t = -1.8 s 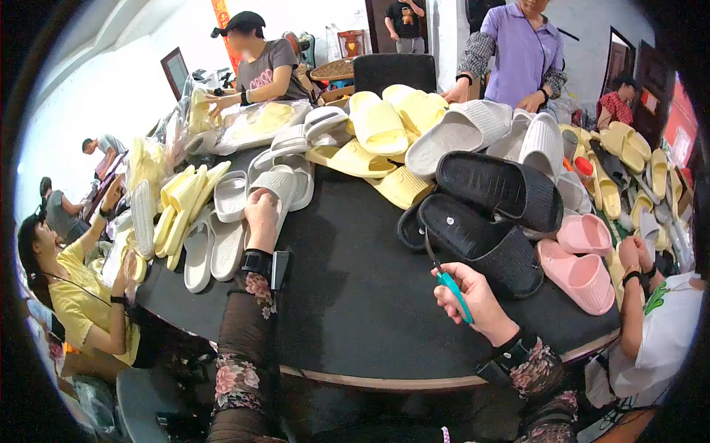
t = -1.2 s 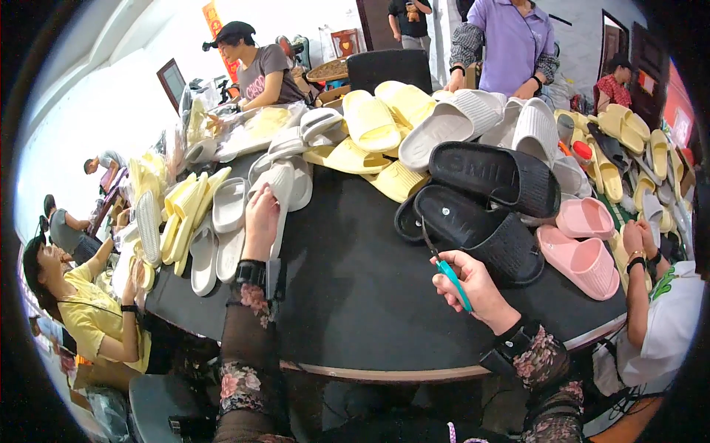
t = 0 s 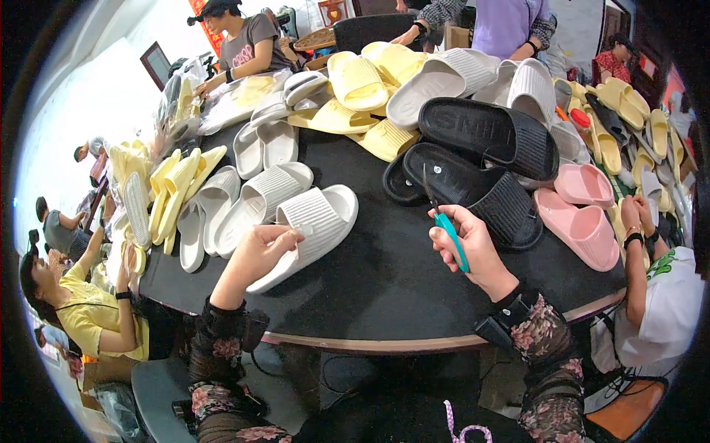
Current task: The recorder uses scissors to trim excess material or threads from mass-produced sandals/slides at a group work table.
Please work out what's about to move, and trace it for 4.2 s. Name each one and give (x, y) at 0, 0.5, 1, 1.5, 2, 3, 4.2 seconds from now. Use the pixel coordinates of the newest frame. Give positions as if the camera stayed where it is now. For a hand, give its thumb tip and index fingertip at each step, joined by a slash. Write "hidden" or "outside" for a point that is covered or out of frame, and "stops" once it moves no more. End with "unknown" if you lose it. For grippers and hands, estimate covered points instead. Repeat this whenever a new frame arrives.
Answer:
teal-handled scissors: (443, 221) (438, 228) (438, 224) (432, 235) (426, 244) (433, 240) (443, 226)
light grey ribbed slide: (305, 235) (308, 238) (329, 225) (361, 198) (362, 207) (375, 221) (377, 240)
light grey ribbed slide: (261, 206) (261, 206) (298, 178) (320, 150) (319, 160) (348, 163) (383, 171)
left hand: (293, 236)/(298, 239) (273, 212)/(273, 206) (309, 211)/(304, 194) (338, 193)/(322, 167) (332, 207)/(315, 174) (353, 227)/(340, 184) (361, 245)/(363, 200)
right hand: (433, 230)/(431, 216) (427, 240)/(425, 218) (427, 237)/(426, 215) (419, 250)/(428, 220) (416, 258)/(423, 230) (420, 253)/(431, 225) (429, 239)/(442, 212)

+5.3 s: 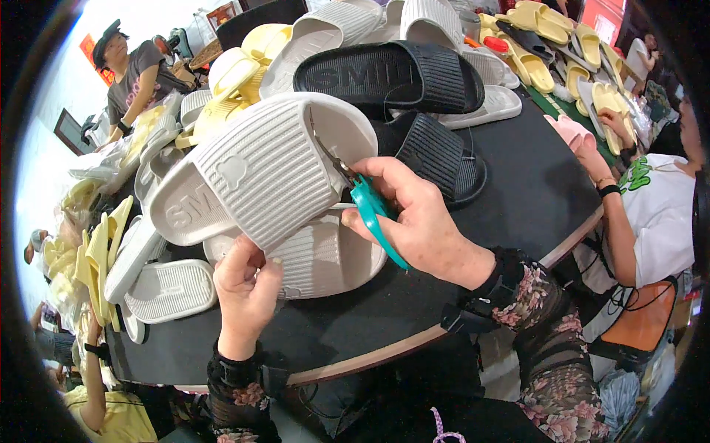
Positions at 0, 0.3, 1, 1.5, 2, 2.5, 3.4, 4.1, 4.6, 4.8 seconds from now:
teal-handled scissors: (363, 194) (364, 192) (384, 154) (389, 151) (389, 151) (391, 151) (394, 149) (391, 148) (400, 142) (385, 153)
light grey ribbed slide: (302, 255) (302, 254) (294, 242) (302, 250) (301, 251) (302, 251) (305, 251) (306, 252) (295, 222) (279, 207)
light grey ribbed slide: (264, 172) (272, 167) (245, 167) (254, 178) (251, 182) (252, 184) (256, 179) (257, 179) (228, 157) (199, 170)
left hand: (268, 268)/(269, 228) (271, 261)/(261, 211) (270, 252)/(245, 205) (288, 253)/(273, 210) (293, 255)/(279, 209) (293, 257)/(280, 214) (295, 255)/(283, 215) (294, 262)/(287, 217) (264, 242)/(238, 200) (251, 240)/(211, 203)
right hand: (344, 218)/(355, 172) (345, 216)/(356, 174) (376, 174)/(389, 130) (394, 171)/(400, 124) (394, 169)/(401, 124) (396, 170)/(401, 126) (405, 161)/(401, 120) (398, 160)/(401, 117) (395, 156)/(402, 115) (389, 172)/(393, 128)

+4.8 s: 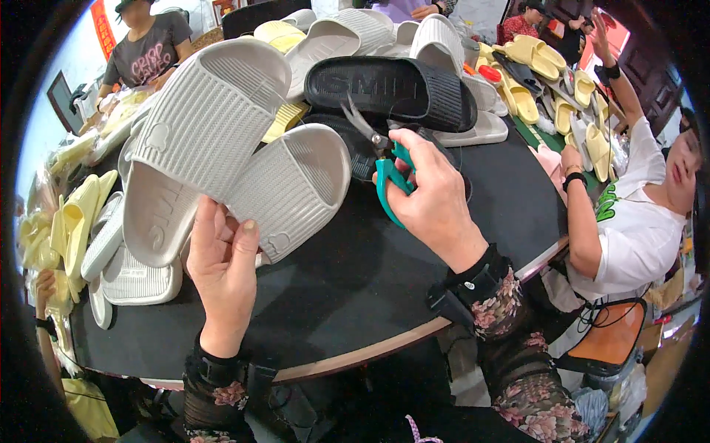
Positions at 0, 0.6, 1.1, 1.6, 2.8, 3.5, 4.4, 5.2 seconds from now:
teal-handled scissors: (386, 158) (370, 176) (373, 178) (371, 183) (353, 181) (528, 161) (456, 213) (472, 176)
light grey ribbed slide: (277, 197) (281, 203) (286, 206) (271, 192) (221, 177) (411, 114) (433, 183) (433, 183)
light grey ribbed slide: (202, 146) (207, 153) (213, 158) (179, 163) (144, 171) (423, 78) (388, 180) (427, 120)
left hand: (245, 227)/(208, 183) (258, 238)/(231, 188) (266, 239)/(236, 191) (249, 231)/(209, 186) (200, 211)/(167, 171) (450, 112)/(443, 100) (368, 280)/(383, 200) (394, 212)/(425, 157)
right hand: (387, 177)/(397, 136) (381, 191)/(387, 148) (382, 193)/(385, 155) (378, 198)/(383, 159) (342, 194)/(341, 173) (515, 167)/(522, 123) (440, 233)/(445, 189) (463, 188)/(462, 159)

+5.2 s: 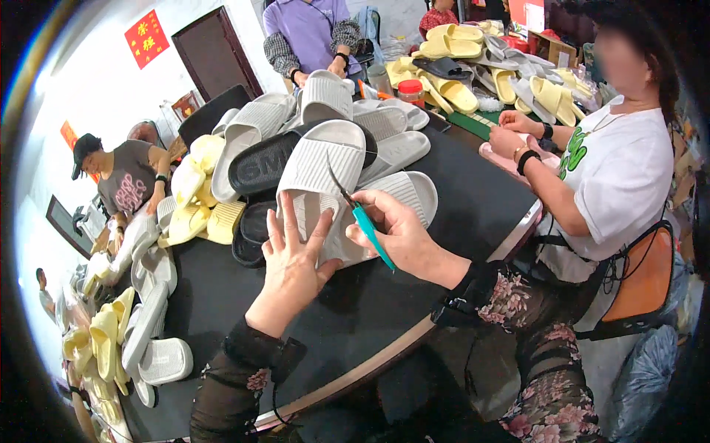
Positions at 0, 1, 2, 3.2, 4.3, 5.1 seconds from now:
teal-handled scissors: (361, 216) (393, 171) (339, 205) (336, 226) (264, 306) (272, 299)
light grey ribbed slide: (316, 183) (338, 147) (357, 144) (234, 233) hidden hidden
left hand: (329, 266)/(329, 213) (353, 202)/(353, 160) (344, 222)/(348, 203) (262, 359)/(258, 332) (180, 392)/(217, 395) (218, 373)/(251, 383)
right hand: (349, 233)/(351, 204) (382, 181)/(379, 156) (328, 229)/(324, 186) (331, 246)/(320, 212) (264, 326)/(254, 301) (270, 317)/(262, 293)

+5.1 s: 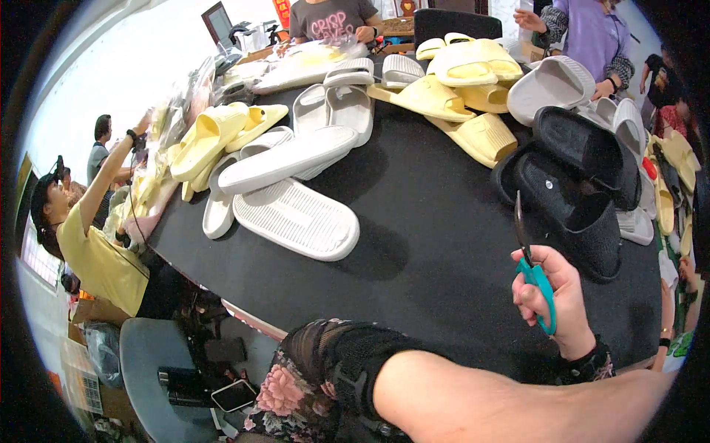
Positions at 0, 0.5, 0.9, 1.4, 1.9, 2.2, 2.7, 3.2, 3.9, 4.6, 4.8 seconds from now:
teal-handled scissors: (531, 271) (538, 264) (538, 257) (537, 248) (543, 246) (537, 251) (534, 250) (543, 247) (582, 231) (571, 231) (567, 231)
off-white ribbed slide: (295, 218) (295, 218) (295, 218) (295, 218) (295, 218) (295, 218) (304, 204) (309, 117) (432, 268) (428, 281) (428, 281)
off-white ribbed slide: (287, 158) (287, 158) (287, 158) (287, 158) (287, 158) (287, 158) (287, 158) (350, 63) (424, 183) (422, 174) (448, 171)
right hand: (518, 288)/(517, 253) (520, 277)/(521, 248) (521, 261)/(518, 236) (528, 262)/(523, 235) (532, 256)/(526, 235) (528, 263)/(523, 240) (523, 264)/(519, 239) (535, 260)/(533, 233) (572, 237)/(570, 213) unknown

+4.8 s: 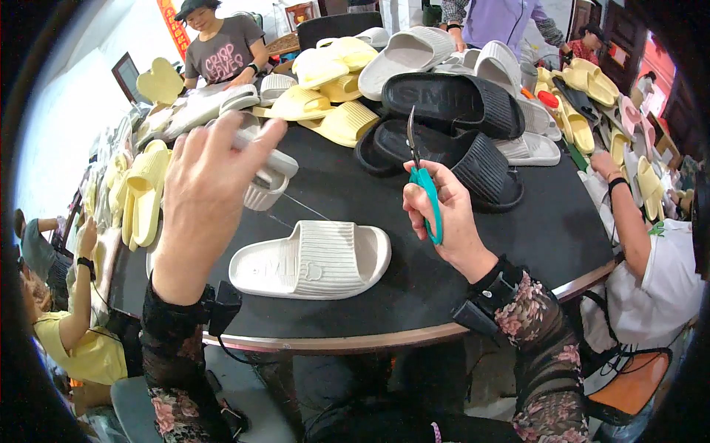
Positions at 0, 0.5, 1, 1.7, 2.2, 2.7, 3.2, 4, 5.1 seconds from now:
teal-handled scissors: (420, 177) (419, 176) (410, 183) (425, 173) (427, 183) (417, 177) (416, 187) (401, 207) (389, 226)
off-white ribbed slide: (311, 261) (311, 261) (311, 261) (311, 261) (311, 261) (311, 261) (311, 261) (306, 215) (312, 214)
off-white ribbed slide: (264, 166) (346, 180) (348, 182) (348, 182) (348, 182) (348, 182) (348, 182) (271, 170) (278, 163)
left hand: (238, 162)/(269, 125) (314, 160)/(332, 129) (297, 210)/(298, 193) outside outside (286, 229)/(282, 200) (328, 209)/(322, 190) (298, 196)/(292, 166) (309, 209)/(292, 165)
right hand: (409, 190)/(409, 168) (402, 186)/(405, 168) (400, 190)/(406, 175) (413, 178)/(418, 166) (415, 191)/(419, 177) (404, 184)/(411, 172) (403, 192)/(412, 174) (385, 224)/(390, 189) (381, 242)/(383, 211)

